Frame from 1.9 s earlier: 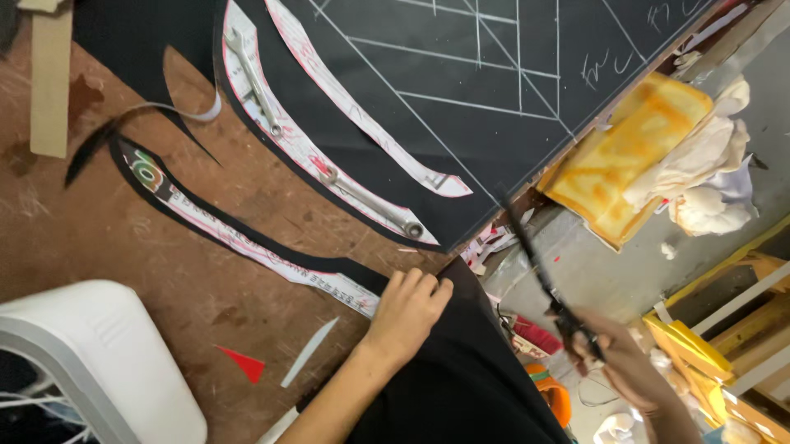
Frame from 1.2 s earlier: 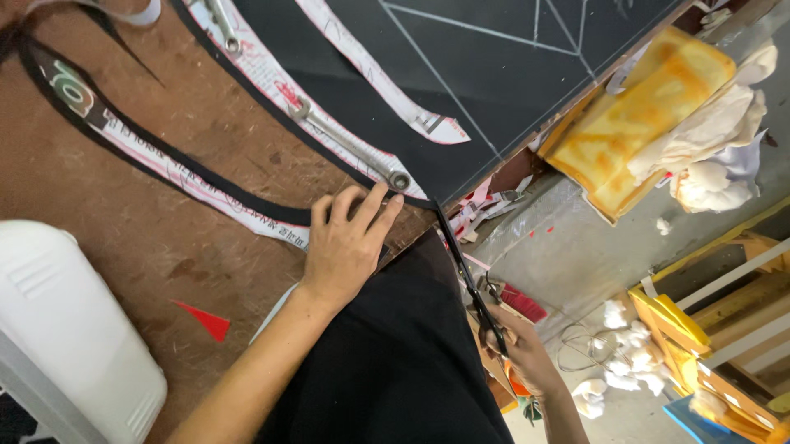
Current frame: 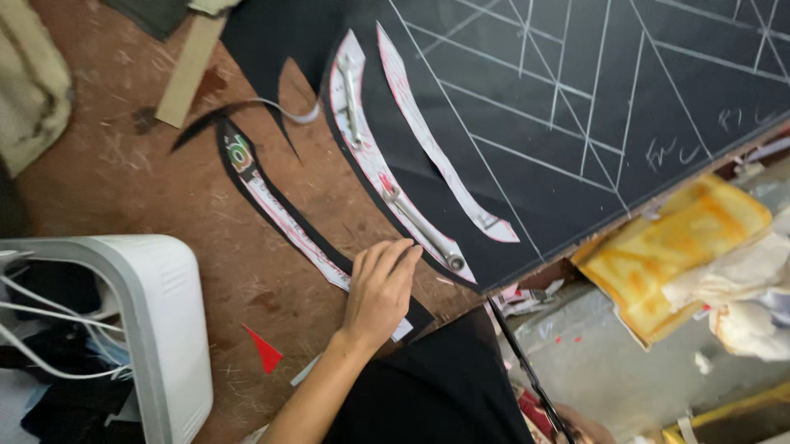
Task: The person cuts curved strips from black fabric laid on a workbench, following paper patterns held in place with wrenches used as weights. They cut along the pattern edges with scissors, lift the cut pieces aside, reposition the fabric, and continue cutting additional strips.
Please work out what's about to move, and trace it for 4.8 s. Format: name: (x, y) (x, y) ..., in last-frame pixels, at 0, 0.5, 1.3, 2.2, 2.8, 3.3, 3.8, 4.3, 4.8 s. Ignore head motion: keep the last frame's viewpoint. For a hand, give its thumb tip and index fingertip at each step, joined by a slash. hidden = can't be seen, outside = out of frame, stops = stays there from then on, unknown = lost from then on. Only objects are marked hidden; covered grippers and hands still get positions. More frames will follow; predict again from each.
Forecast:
large black tailor scissors: (533, 380) (545, 382) (586, 217) (547, 141) stops
silver combination wrench: (423, 228) (423, 228) (423, 228) (423, 228) (423, 228) (423, 228) (423, 228) (416, 228) (466, 230)
black fabric sheet with chalk lines: (543, 111) (543, 111) (543, 111) (536, 79) (540, 79) (538, 90) (540, 117) (565, 139) (565, 139)
left hand: (410, 270)/(417, 246) (387, 243)/(386, 224) (329, 134)/(320, 113) (334, 106)/(318, 103) (331, 107)/(323, 106) (333, 111)/(324, 110) (358, 158)/(346, 154) (366, 206)/(358, 179) (431, 238)/(401, 189)
right hand: (537, 416)/(529, 391) (565, 434)/(550, 407) (584, 267)/(576, 263) (422, 214)/(424, 198) (411, 210)/(413, 196) (444, 222)/(447, 207) (463, 248)/(470, 229) (435, 255)/(448, 251) (485, 268)/(490, 266)

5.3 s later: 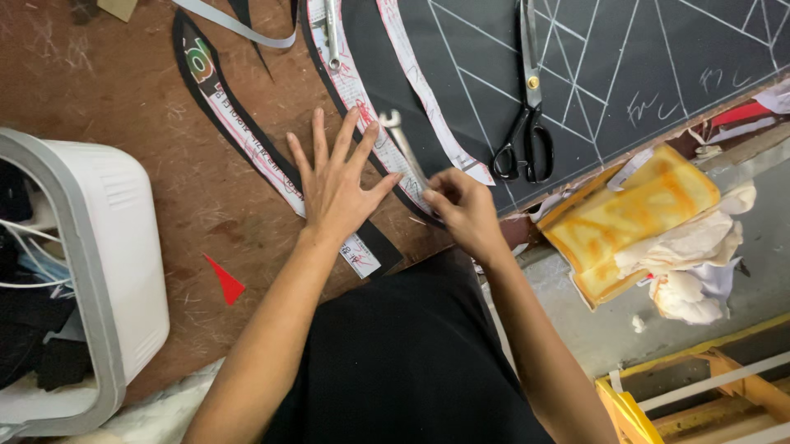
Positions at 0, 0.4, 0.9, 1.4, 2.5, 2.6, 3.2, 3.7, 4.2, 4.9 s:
large black tailor scissors: (532, 89) (532, 89) (532, 89) (531, 95) (508, 273) (496, 283) (376, 284) (378, 267) (376, 266) (387, 257)
silver combination wrench: (411, 159) (395, 159) (391, 150) stops
left hand: (401, 179)/(376, 126) (395, 178)/(363, 127) (391, 177)/(375, 138) (419, 241)/(438, 218) (425, 214)/(444, 209) (422, 214)/(439, 209) (410, 219)/(426, 211) stops
right hand: (426, 194)/(429, 191) (417, 186)/(419, 176) (531, 175)/(535, 162) (521, 164)/(541, 135) (513, 322)/(488, 305) (489, 333)/(468, 315) (344, 310)/(343, 292) (340, 287)/(343, 274) (339, 285)/(343, 272) (349, 277)/(352, 265)

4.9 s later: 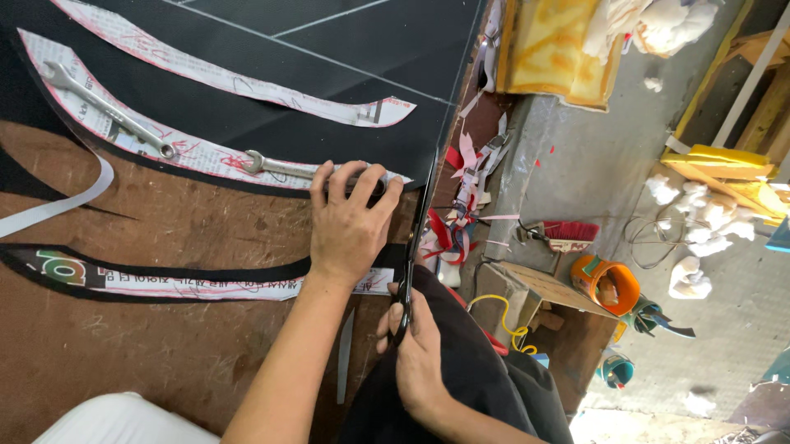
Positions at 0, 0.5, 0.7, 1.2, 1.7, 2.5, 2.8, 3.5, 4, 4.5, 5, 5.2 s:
large black tailor scissors: (411, 253) (493, 239) (511, 212) (512, 193) (505, 192) (507, 214) (516, 220) (473, 51) outside stops
black fabric sheet with chalk lines: (296, 59) (296, 59) (296, 59) (296, 59) (296, 59) (296, 59) (296, 59) (296, 59) (296, 59) outside outside outside
left hand: (389, 203)/(396, 183) (392, 204)/(398, 176) (396, 206)/(398, 176) (402, 215)/(402, 176) (402, 219)/(401, 176) (394, 221)/(392, 173) (400, 224)/(393, 175) (96, 137)/(71, 122) (65, 125)/(40, 103) (56, 89)/(28, 89) (365, 152)/(319, 129) (391, 161)/(327, 134)
right hand: (395, 305)/(389, 289) (525, 285)/(507, 267) (555, 246)/(530, 236) (566, 215)/(535, 205) (558, 220)/(531, 213) (549, 248)/(525, 239) (548, 230)/(524, 223) (510, 103)/(492, 93) outside outside outside (445, 13)/outside

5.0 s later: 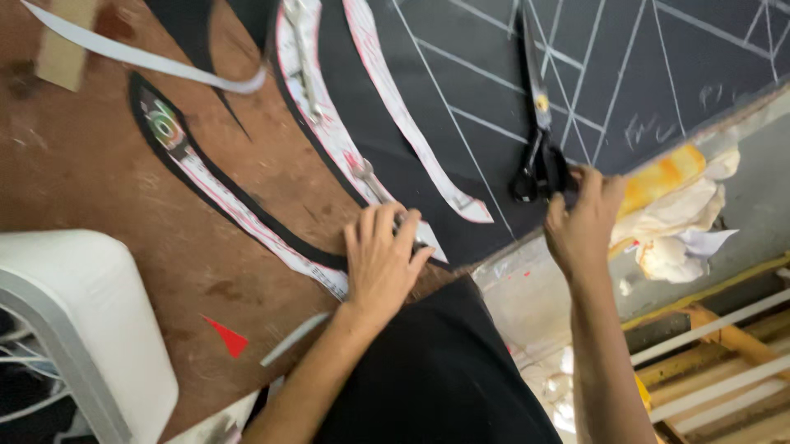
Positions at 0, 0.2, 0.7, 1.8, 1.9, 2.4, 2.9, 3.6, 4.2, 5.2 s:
large black tailor scissors: (541, 107) (541, 107) (549, 144) (490, 324) (488, 322) (481, 312) (477, 300) (475, 286) (519, 320) (525, 276)
left hand: (432, 252)/(417, 215) (440, 264)/(418, 216) stops
right hand: (561, 194)/(579, 161) (547, 204)/(567, 176) (557, 224)/(567, 212) (515, 379)/(502, 346) (512, 377)/(501, 348) (505, 367)/(495, 343) (498, 355)/(489, 329) (496, 342)/(487, 316) (565, 376)/(543, 343) (589, 308)/(562, 289)

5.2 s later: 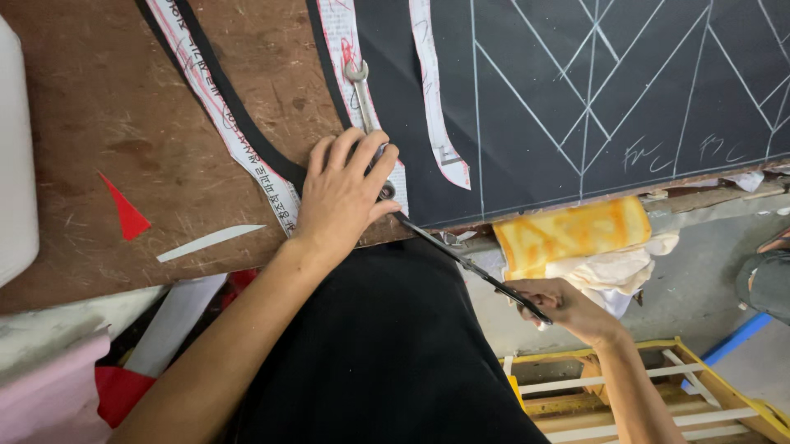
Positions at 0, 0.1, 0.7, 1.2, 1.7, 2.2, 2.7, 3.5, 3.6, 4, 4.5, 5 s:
large black tailor scissors: (472, 265) (469, 264) (467, 264) (467, 265) (463, 263) (461, 280) (481, 271) (476, 217) (477, 216) (466, 217) (454, 210) (444, 214)
left hand: (397, 211)/(392, 150) (397, 210)/(392, 149) (399, 210)/(393, 152) (397, 207)/(393, 147) (398, 198)/(393, 145) (397, 200)/(393, 150) (380, 192)/(361, 149) (375, 188)/(357, 150) (373, 188)/(357, 149) (371, 185)/(357, 149) (370, 185)/(355, 148) (364, 130)/(369, 76)
right hand: (521, 313)/(501, 288) (518, 309)/(498, 283) (515, 311)/(496, 285) (515, 312)/(497, 286) (511, 308)/(493, 285) (512, 326)/(492, 299) (526, 313)/(497, 298) (516, 266)/(501, 247) (516, 264)/(502, 245) (505, 271)/(490, 247) (488, 266)/(474, 242) (472, 272)/(461, 249)

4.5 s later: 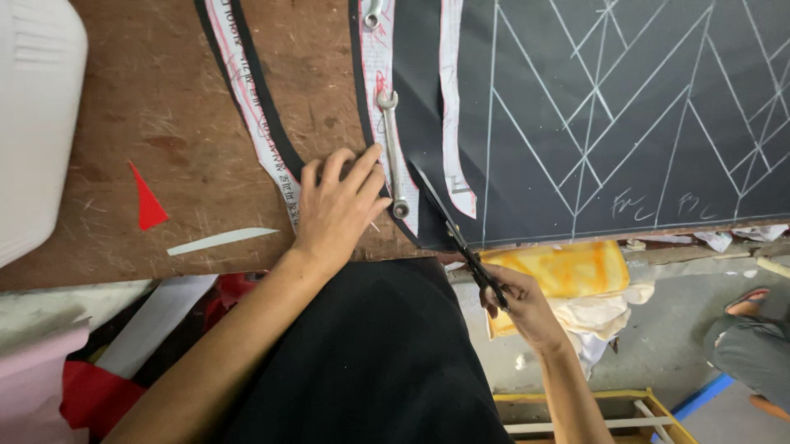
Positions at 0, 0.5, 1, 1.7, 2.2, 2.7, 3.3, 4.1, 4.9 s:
large black tailor scissors: (457, 237) (446, 239) (438, 239) (425, 232) (416, 217) (405, 197) (402, 176) (399, 156) (390, 134)
left hand: (386, 205)/(378, 170) (388, 155)/(400, 109) (375, 143)/(369, 78) (370, 145)/(366, 73) (365, 141)/(362, 68) (366, 136)/(360, 67) (365, 135)/(358, 65) (362, 56)/outside (347, 26)/outside
right hand: (484, 292)/(471, 268) (469, 296)/(459, 274) (458, 296)/(448, 271) (439, 289)/(431, 267) (427, 279)/(422, 257) (412, 260)/(406, 241) (400, 234)/(397, 218) (395, 216)/(395, 203) (382, 191)/(383, 180)

